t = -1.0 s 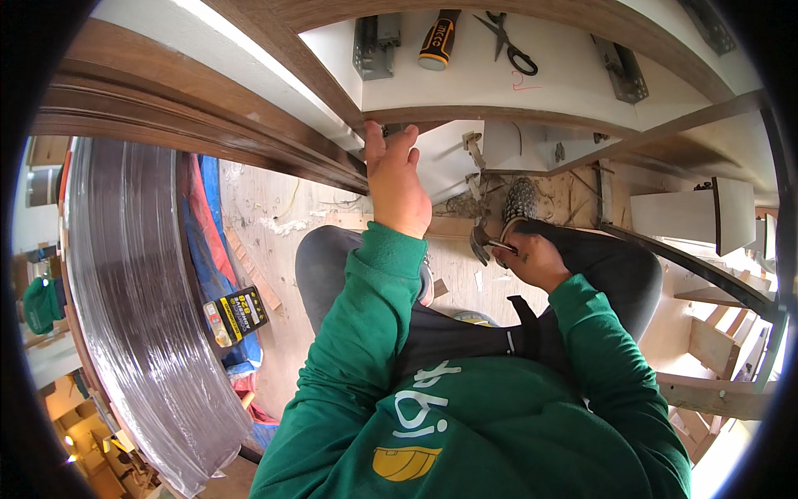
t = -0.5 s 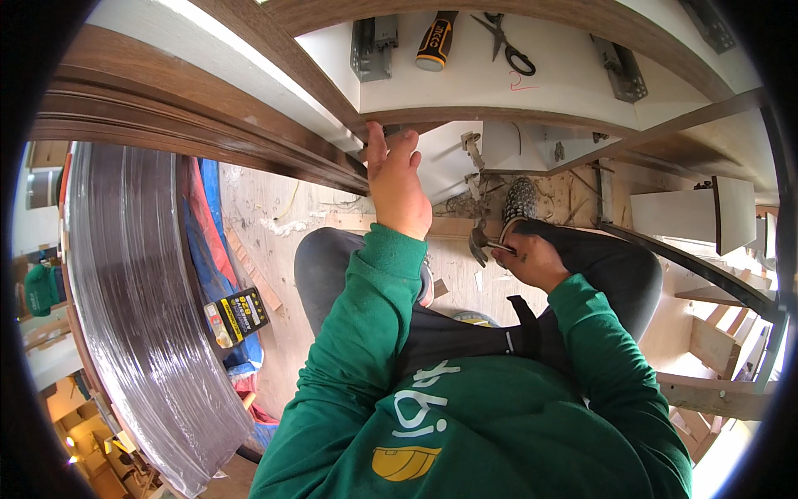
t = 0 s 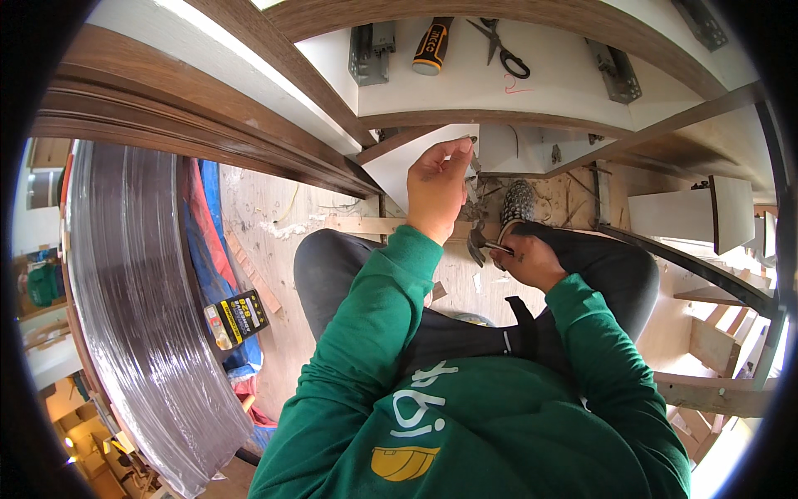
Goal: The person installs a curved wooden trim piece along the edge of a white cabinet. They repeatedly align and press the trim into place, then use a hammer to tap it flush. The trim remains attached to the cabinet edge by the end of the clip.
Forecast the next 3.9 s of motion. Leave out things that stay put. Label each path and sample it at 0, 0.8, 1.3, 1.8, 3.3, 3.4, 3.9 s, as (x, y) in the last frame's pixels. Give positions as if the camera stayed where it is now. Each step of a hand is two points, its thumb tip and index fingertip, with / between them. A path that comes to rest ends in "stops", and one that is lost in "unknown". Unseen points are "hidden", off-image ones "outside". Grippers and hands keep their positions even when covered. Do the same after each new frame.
metal claw hammer: (489, 246) (490, 245) (489, 246) (490, 246) (503, 185) (485, 168) (408, 169)
left hand: (460, 141)/(469, 147) (399, 133)/(423, 147) (368, 128)/(389, 124) (369, 129)/(380, 121) (412, 139)/(391, 120) (386, 143)/(392, 132) (342, 150)/(364, 149)
right hand: (493, 255)/(504, 254) (496, 255)/(504, 252) (496, 256)/(502, 251) (497, 256)/(503, 251) (505, 203)/(517, 204) (489, 183)/(503, 181) (420, 175)/(440, 167)

